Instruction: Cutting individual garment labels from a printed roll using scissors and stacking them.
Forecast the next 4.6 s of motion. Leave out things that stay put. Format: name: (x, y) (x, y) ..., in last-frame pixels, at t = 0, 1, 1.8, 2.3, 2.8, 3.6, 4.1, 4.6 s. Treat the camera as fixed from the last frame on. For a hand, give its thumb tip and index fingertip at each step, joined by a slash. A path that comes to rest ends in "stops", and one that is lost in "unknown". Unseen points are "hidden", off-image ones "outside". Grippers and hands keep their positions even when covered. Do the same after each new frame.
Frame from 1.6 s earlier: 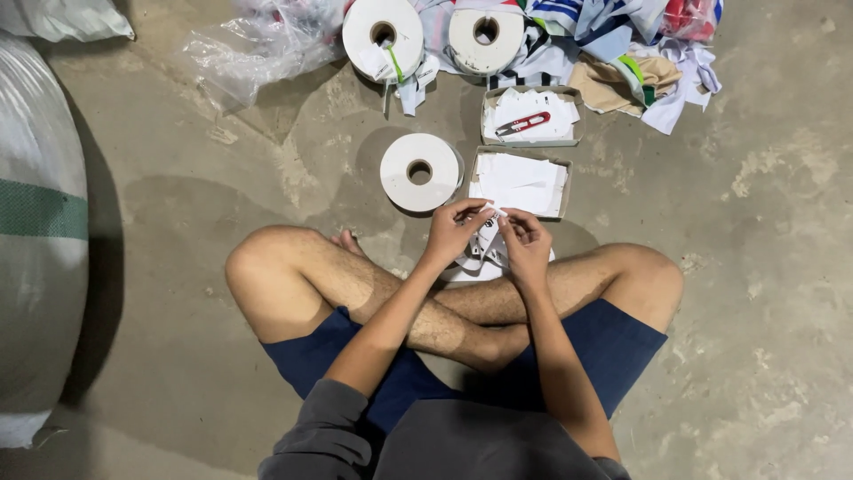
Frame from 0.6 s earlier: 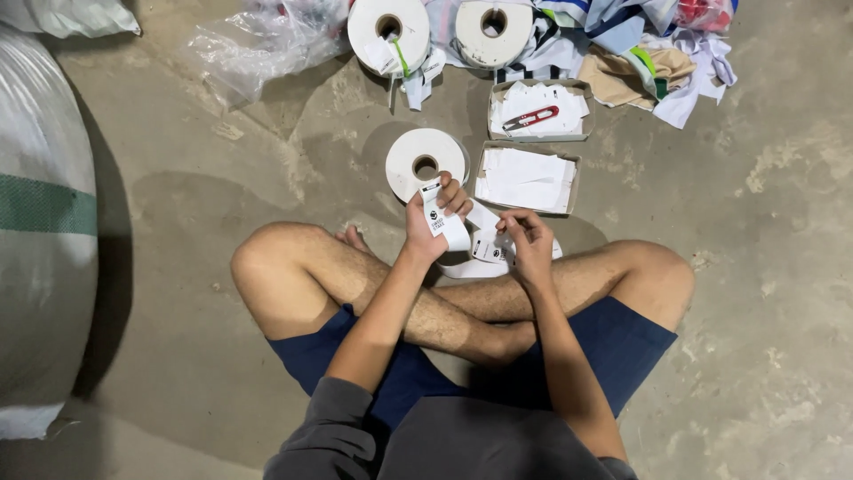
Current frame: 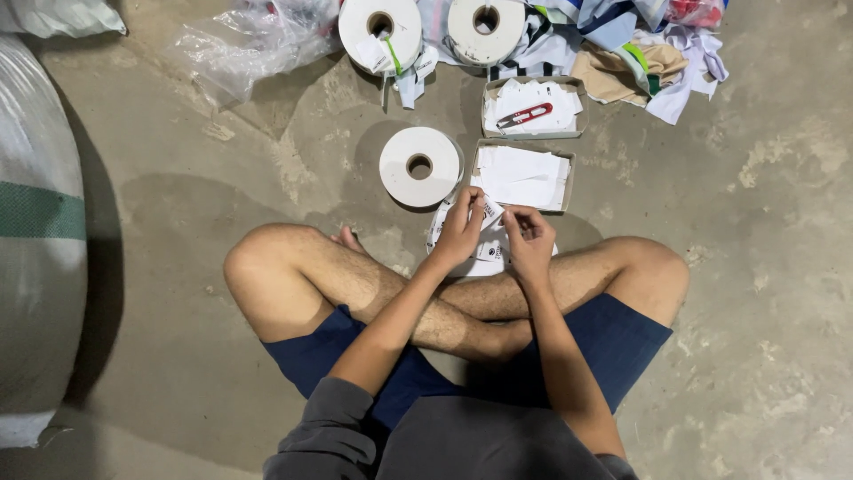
red thread snips: (525, 115) (525, 115) (525, 115) (528, 108) (548, 141) (518, 218) stops
left hand: (478, 200)/(483, 201) (498, 207)/(501, 202) (488, 194)/(493, 190) (462, 186)/(465, 186) (471, 179)/(474, 179) (478, 189)/(481, 184) stops
right hand: (506, 213)/(506, 208) (508, 211)/(513, 205) (512, 206)/(512, 200) (530, 118)/(520, 109) (559, 143)/(553, 140) (504, 220)/(515, 209) stops

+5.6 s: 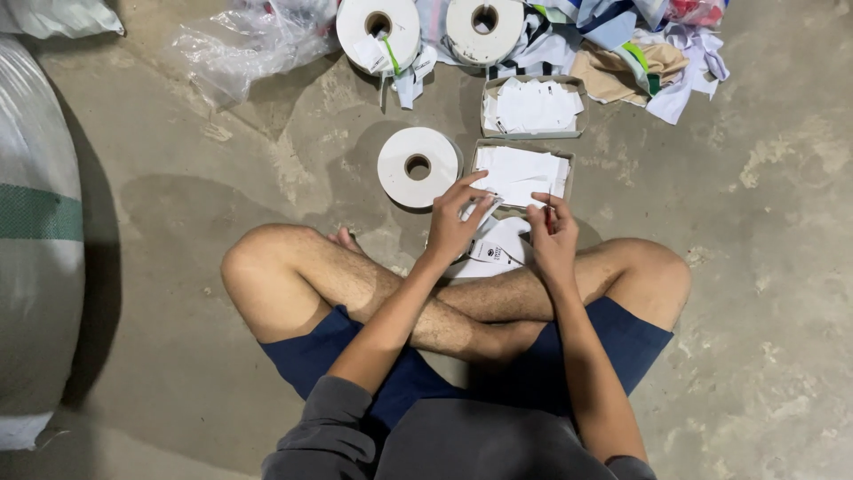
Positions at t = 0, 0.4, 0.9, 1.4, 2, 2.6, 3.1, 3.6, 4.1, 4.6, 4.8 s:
red thread snips: (550, 217) (543, 212) (535, 217) (532, 210) (513, 213) (515, 213) (518, 211) (541, 209) (539, 206) (545, 208) (548, 207)
left hand: (489, 196)/(491, 196) (507, 221)/(506, 226) (502, 224)/(503, 215) (485, 198)/(485, 192) (474, 188)/(474, 187) (484, 195)/(483, 190) (481, 193)/(481, 188) (494, 204)/(495, 200) (500, 212)/(495, 192) (497, 208)/(491, 199) (492, 212)/(491, 201)
right hand: (532, 206)/(534, 195) (516, 214)/(517, 225) (509, 216)/(510, 219) (533, 206)/(523, 190) (507, 216)/(512, 193) (507, 217)/(521, 206) (510, 214)/(523, 205) (523, 205)/(516, 214) (521, 202)/(518, 215) (520, 208)/(522, 207) (529, 204)/(530, 200)

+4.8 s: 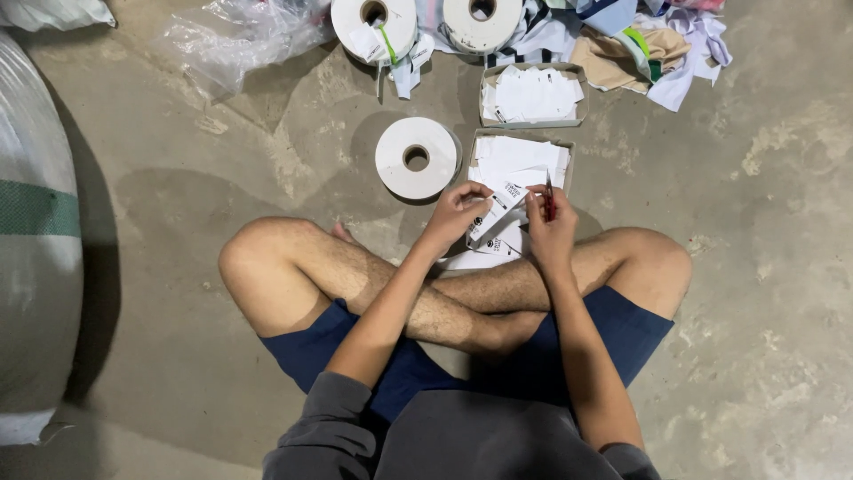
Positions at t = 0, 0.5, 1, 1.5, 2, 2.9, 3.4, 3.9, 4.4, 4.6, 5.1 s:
red thread snips: (549, 197) (534, 203) (534, 202) (541, 201) (545, 201) (524, 202) (527, 223) stops
white printed label strip: (496, 223) (497, 227) (495, 229) (495, 228) (502, 228) (490, 223) (491, 233) (490, 237) stops
left hand: (492, 203)/(491, 192) (500, 222)/(491, 198) (498, 225)/(513, 199) (495, 216)/(505, 185) (498, 216)/(506, 189) (496, 197)/(494, 172) (492, 220)/(501, 195) (494, 225)/(507, 202) (501, 232)/(511, 206) (502, 237)/(514, 207) (503, 239)/(514, 210)
right hand: (530, 194)/(530, 191) (528, 204)/(531, 189) (524, 199)/(525, 187) (516, 197)/(516, 196) (514, 202)/(517, 202) (534, 203)/(520, 199) (525, 226)/(520, 218) (519, 228)/(516, 217) (520, 231)/(516, 227) (518, 229)/(515, 228) (521, 231)/(519, 234)

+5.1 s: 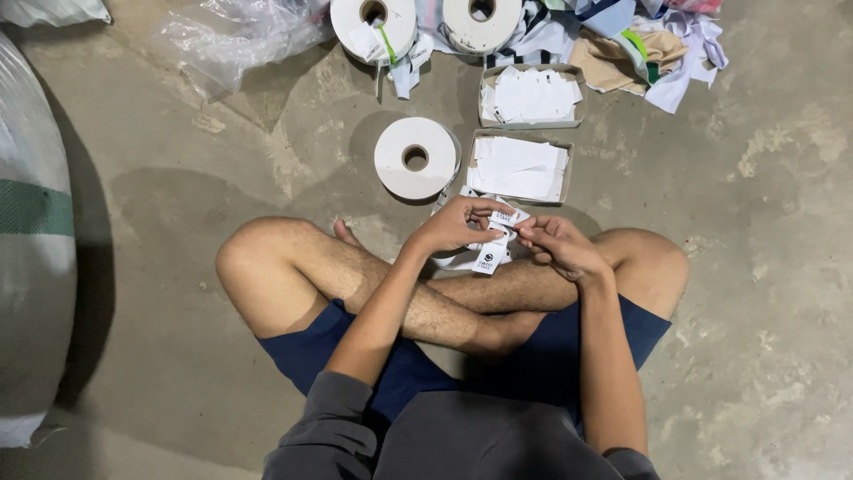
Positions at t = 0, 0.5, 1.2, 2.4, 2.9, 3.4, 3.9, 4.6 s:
red thread snips: (525, 228) (524, 228) (537, 213) (574, 117) (547, 210) (584, 209) (549, 211) (558, 211)
single cut white garment label: hidden hidden (503, 245) (515, 106) stops
left hand: (503, 239)/(514, 210) (503, 239)/(515, 207) (511, 233)/(513, 188) (489, 249)/(502, 241) (499, 216)/(501, 215) (492, 219)/(491, 208) (482, 207)/(495, 197) (496, 205)/(498, 201)
right hand: (521, 231)/(519, 234) (521, 229)/(518, 233) (510, 222)/(518, 228) (552, 113)/(552, 132) (505, 215)/(532, 222) (536, 205)/(563, 221) (503, 220)/(538, 225) (508, 208)/(544, 220)

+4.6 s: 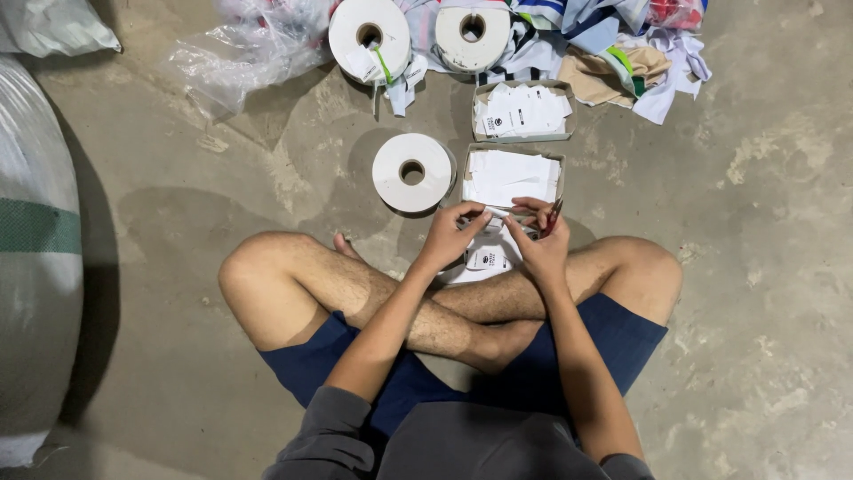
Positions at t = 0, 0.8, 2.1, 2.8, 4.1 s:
red thread snips: (550, 219) (549, 220) (506, 218) (521, 216) (527, 225)
left hand: (490, 214)/(492, 210) (490, 215)/(491, 209) (473, 198)/(476, 194) (467, 194)/(469, 189) (498, 222)/(507, 205)
right hand: (502, 217)/(538, 227) (511, 215)/(538, 229) (497, 223)/(507, 210) (513, 217)/(523, 205) (503, 224)/(516, 241)

